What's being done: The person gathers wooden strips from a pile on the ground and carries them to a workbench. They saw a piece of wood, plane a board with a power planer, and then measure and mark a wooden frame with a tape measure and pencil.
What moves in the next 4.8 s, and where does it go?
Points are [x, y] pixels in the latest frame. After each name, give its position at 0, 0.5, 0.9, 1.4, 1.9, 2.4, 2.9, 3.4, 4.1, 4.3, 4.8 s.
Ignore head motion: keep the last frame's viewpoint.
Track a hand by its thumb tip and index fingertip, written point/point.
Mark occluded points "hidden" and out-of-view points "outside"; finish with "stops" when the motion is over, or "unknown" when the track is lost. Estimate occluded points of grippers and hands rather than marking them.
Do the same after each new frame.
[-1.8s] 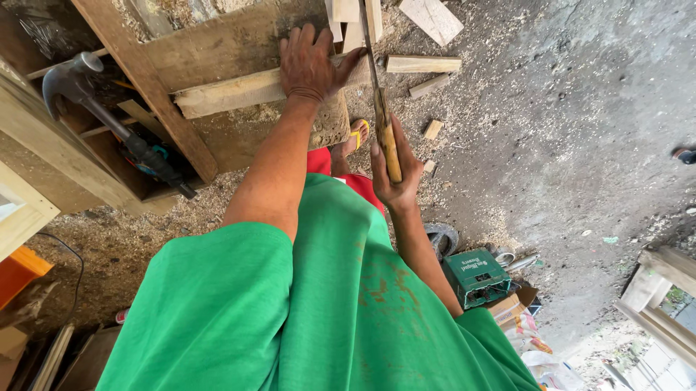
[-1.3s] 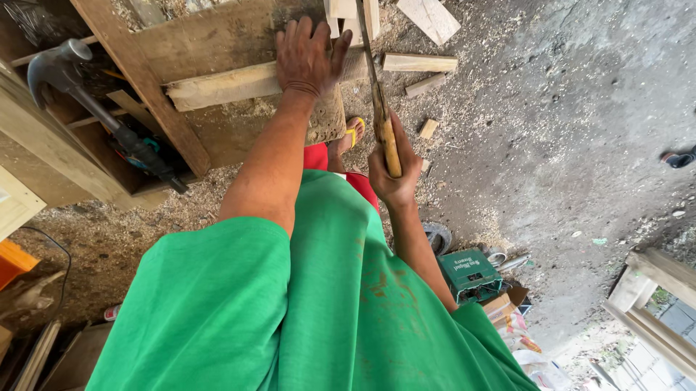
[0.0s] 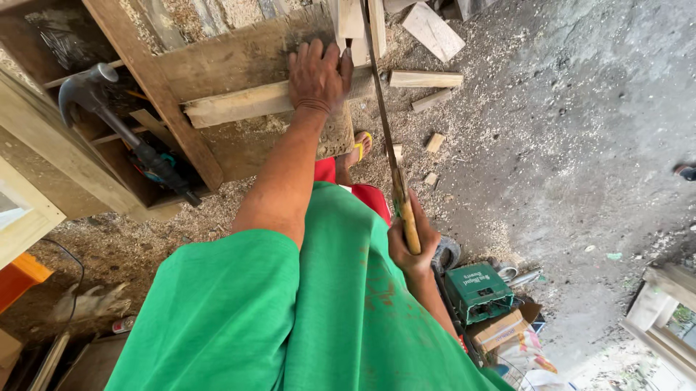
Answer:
hand saw with wooden handle: [390, 150] [390, 160] [386, 141] [385, 129] [386, 115] [383, 94] [379, 79] [381, 81] [381, 108] [387, 168] [388, 172]
right hand: [398, 217]/[411, 187] [402, 227]/[413, 196] [392, 197]/[405, 169] [388, 184]/[404, 156] [384, 168]/[400, 136] [375, 149]/[391, 116] [375, 131]/[387, 98] [375, 130]/[388, 96] [388, 165]/[395, 133] [407, 249]/[420, 217] [401, 254]/[414, 219]

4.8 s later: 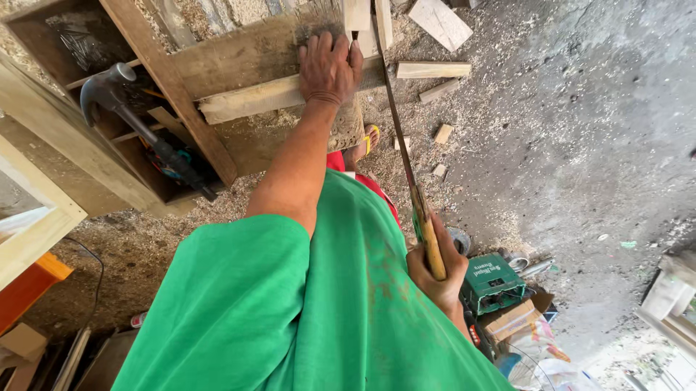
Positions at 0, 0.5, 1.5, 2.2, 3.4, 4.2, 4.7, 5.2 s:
hand saw with wooden handle: [406, 159] [402, 151] [395, 109] [420, 190] [244, 134] stops
short wooden strip: [288, 92] [288, 92] [287, 92] [300, 73] [136, 220] [119, 199] [109, 201] [93, 246]
left hand: [355, 45]/[344, 52] [355, 46]/[344, 47] [352, 49]/[340, 50] [336, 86]/[305, 46] [147, 223]/[131, 214] [143, 214]/[127, 198] [133, 215]/[124, 203] [71, 254]/[100, 230]
right hand: [416, 240]/[429, 206] [414, 227]/[427, 193] [397, 166]/[408, 139] [412, 172]/[430, 148] [184, 124]/[182, 120] [149, 99]/[157, 77] [140, 72]/[149, 64] [46, 183]/[37, 179]

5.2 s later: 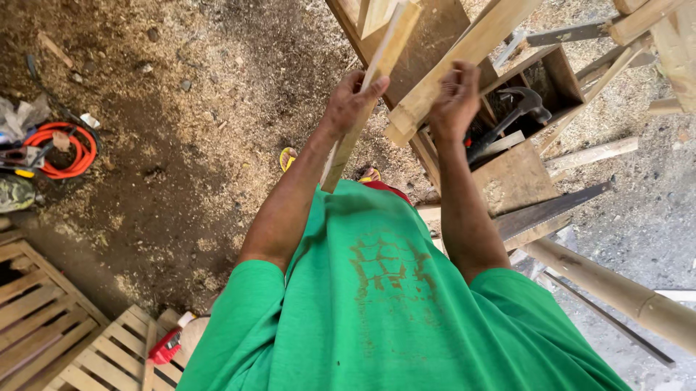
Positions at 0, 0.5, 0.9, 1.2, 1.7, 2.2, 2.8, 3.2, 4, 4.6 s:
short wooden strip: [372, 87] [282, 70] [257, 3] outside outside outside outside outside outside outside
yellow pencil: hidden hidden hidden hidden hidden [363, 21] [360, 3] [360, 5] hidden hidden
left hand: [384, 79]/[377, 87] [287, 37]/[312, 66] outside outside outside outside outside outside outside outside
right hand: [451, 69]/[453, 62] [307, 58]/[287, 14] [304, 38]/[320, 25] [325, 11]/outside [346, 36]/[350, 35] [363, 34]/[355, 31] [383, 21]/[370, 15] [378, 12]/[371, 5] [375, 5]/outside [374, 4]/outside

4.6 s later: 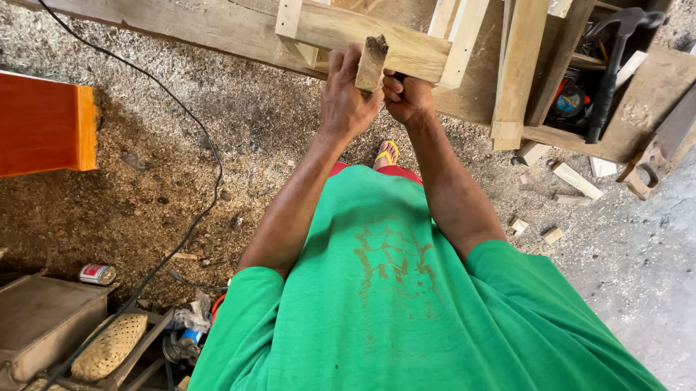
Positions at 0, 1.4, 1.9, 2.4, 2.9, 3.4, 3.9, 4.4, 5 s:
hand saw with wooden handle: [668, 141] [668, 141] [668, 141] [668, 141] [668, 141] [668, 141] [668, 141] outside outside
short wooden strip: [371, 66] [388, 63] [458, 136] [554, 156] [589, 133] [609, 160] [595, 166] [582, 142] [619, 134]
yellow pencil: hidden [402, 82] [473, 177] [565, 155] [558, 130] [550, 101] [550, 101] hidden hidden
left hand: [376, 82]/[362, 48] [388, 81]/[372, 44] [447, 158]/[453, 132] [550, 170]/[556, 151] [589, 146]/[591, 126] [609, 172]/[614, 152] [590, 178]/[597, 157] [622, 152]/[606, 122] [636, 139]/[668, 126]
right hand: [403, 56]/[394, 58] [418, 74]/[410, 81] [484, 154]/[469, 162] [543, 158]/[543, 153] [537, 127]/[536, 134] [539, 140]/[552, 138] [570, 174]/[568, 175] [580, 173]/[595, 169] outside

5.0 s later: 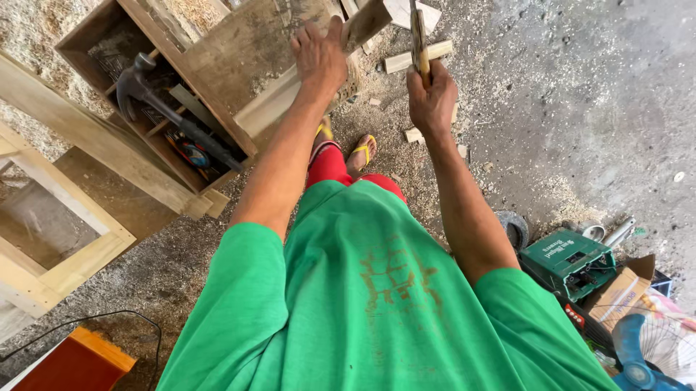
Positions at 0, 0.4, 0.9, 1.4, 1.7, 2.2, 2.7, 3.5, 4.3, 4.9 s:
hand saw with wooden handle: [418, 38] [374, 26] [356, 7] [342, 10] [340, 11] [337, 4] outside outside outside outside
short wooden strip: [310, 74] [317, 65] [324, 33] [324, 24] [324, 25] [327, 27] [328, 26] [331, 32] stops
left hand: [328, 62]/[335, 25] [328, 80]/[314, 43] [328, 49]/[319, 24] [334, 42]/[319, 11] [335, 43]/[318, 11] [336, 44]/[320, 13] [330, 12]/[321, 15] [332, 18]/[326, 20] [332, 25]/[329, 21] [330, 26]/[328, 22]
right hand: [414, 70]/[419, 84] [378, 80]/[382, 92] [370, 71]/[375, 81] [367, 69]/[371, 89] [366, 68]/[371, 90] [365, 64]/[374, 87] [350, 73]/[364, 68] [367, 38]/[373, 20] [377, 65]/[381, 44] [385, 75]/[389, 50]

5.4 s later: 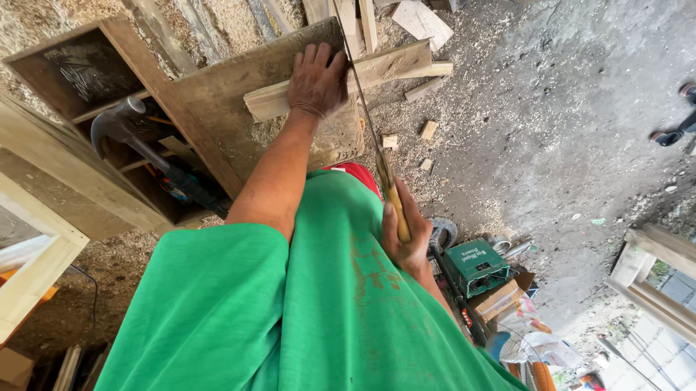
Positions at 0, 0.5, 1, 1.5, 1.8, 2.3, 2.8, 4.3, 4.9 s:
hand saw with wooden handle: [374, 137] [377, 145] [375, 144] [375, 141] [368, 119] [368, 116] [369, 118] [372, 135] [377, 158]
right hand: [390, 200]/[400, 175] [393, 206]/[403, 180] [392, 209]/[400, 184] [393, 203]/[402, 178] [382, 175]/[391, 153] [383, 172]/[395, 147] [382, 177]/[391, 154] [389, 200]/[399, 175] [396, 225]/[407, 200]

